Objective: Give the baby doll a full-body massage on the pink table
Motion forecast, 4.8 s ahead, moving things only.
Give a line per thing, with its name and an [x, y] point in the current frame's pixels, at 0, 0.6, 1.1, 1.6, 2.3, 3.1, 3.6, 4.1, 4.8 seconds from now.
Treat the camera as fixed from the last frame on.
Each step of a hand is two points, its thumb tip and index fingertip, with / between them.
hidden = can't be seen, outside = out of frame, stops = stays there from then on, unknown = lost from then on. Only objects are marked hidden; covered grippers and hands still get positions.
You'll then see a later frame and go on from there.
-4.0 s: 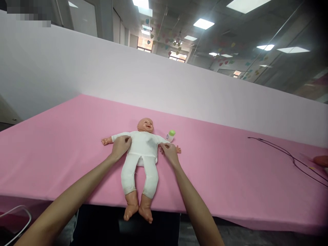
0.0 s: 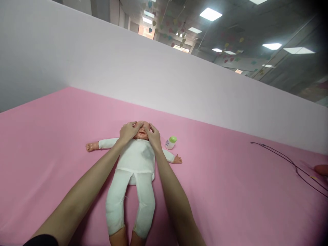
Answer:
left hand: [142, 122]/[141, 125] [141, 123]/[140, 129] [138, 122]/[138, 130] [141, 136]/[141, 121] [141, 135]/[141, 121] [136, 129]/[130, 121] [116, 143]/[113, 138] [108, 145]/[104, 140] [125, 151]/[131, 150]
right hand: [145, 125]/[147, 122] [147, 125]/[147, 123] [150, 124]/[147, 123] [144, 139]/[150, 122] [144, 138]/[146, 123] [149, 142]/[152, 143] [165, 155]/[166, 151] [173, 152]/[173, 156] [154, 160]/[149, 156]

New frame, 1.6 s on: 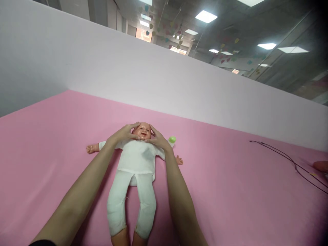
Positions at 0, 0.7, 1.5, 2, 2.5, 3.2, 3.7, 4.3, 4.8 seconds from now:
left hand: [140, 138]/[141, 122] [141, 136]/[141, 123] [135, 130]/[129, 122] [116, 145]/[113, 139] [108, 147]/[104, 142] [125, 153]/[131, 151] [110, 139]/[107, 139] [125, 157]/[132, 155] [111, 139]/[108, 138]
right hand: [144, 140]/[149, 123] [144, 139]/[145, 124] [149, 143]/[151, 144] [165, 155]/[166, 152] [173, 153]/[173, 156] [154, 161]/[149, 157] [170, 151]/[172, 152] [154, 163]/[147, 160] [169, 152]/[171, 149]

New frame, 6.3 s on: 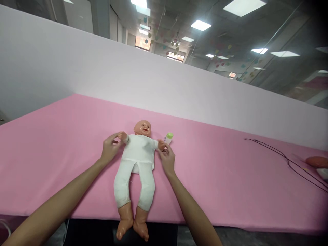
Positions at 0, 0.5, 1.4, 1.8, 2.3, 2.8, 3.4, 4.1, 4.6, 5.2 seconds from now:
left hand: [124, 139]/[123, 135] [127, 143]/[128, 138] [127, 144]/[130, 141] [118, 136]/[116, 133] [128, 148]/[133, 146] [113, 134]/[101, 127] [141, 134]/[140, 127] unknown
right hand: [159, 149]/[161, 144] [157, 151]/[158, 145] [156, 153]/[154, 148] [163, 147]/[165, 145] [155, 155]/[150, 152] [173, 144]/[174, 144] [175, 143]/[175, 142] [154, 137]/[157, 126] [144, 141]/[149, 128] [160, 152]/[167, 144]

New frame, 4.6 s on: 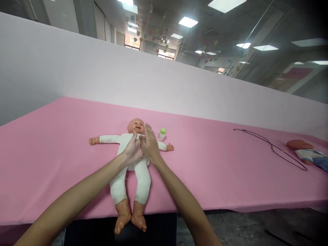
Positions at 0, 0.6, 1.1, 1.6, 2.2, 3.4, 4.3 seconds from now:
left hand: [138, 130]/[152, 134] [115, 143]/[113, 135] [113, 147]/[112, 136] [100, 143]/[97, 142] [120, 125]/[120, 128] [124, 127]/[122, 125] [120, 136]/[119, 133]
right hand: [137, 138]/[142, 125] [155, 148]/[161, 140] [157, 149]/[159, 143] [165, 144]/[170, 145] [153, 131]/[154, 130] [149, 130]/[151, 130] [152, 142]/[151, 136]

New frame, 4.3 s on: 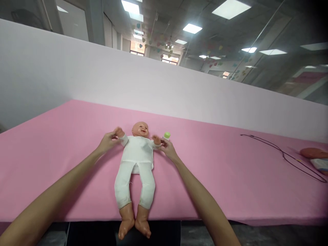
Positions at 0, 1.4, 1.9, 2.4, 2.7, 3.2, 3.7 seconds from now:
left hand: [124, 138]/[123, 136] [130, 132]/[127, 133] [118, 154]/[122, 151] [131, 131]/[127, 135] [120, 149]/[122, 145] [112, 141]/[104, 129] [108, 138]/[102, 135]
right hand: [156, 146]/[155, 140] [153, 137]/[154, 138] [157, 154]/[155, 150] unknown

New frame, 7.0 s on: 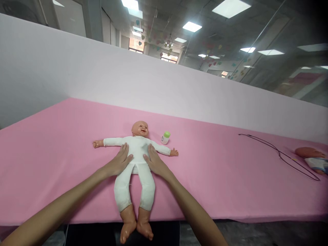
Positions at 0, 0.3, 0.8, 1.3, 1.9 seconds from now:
left hand: [133, 155]/[129, 144] [144, 157]/[140, 144] [135, 160]/[131, 148] [140, 144]/[135, 136] [144, 152]/[142, 142]

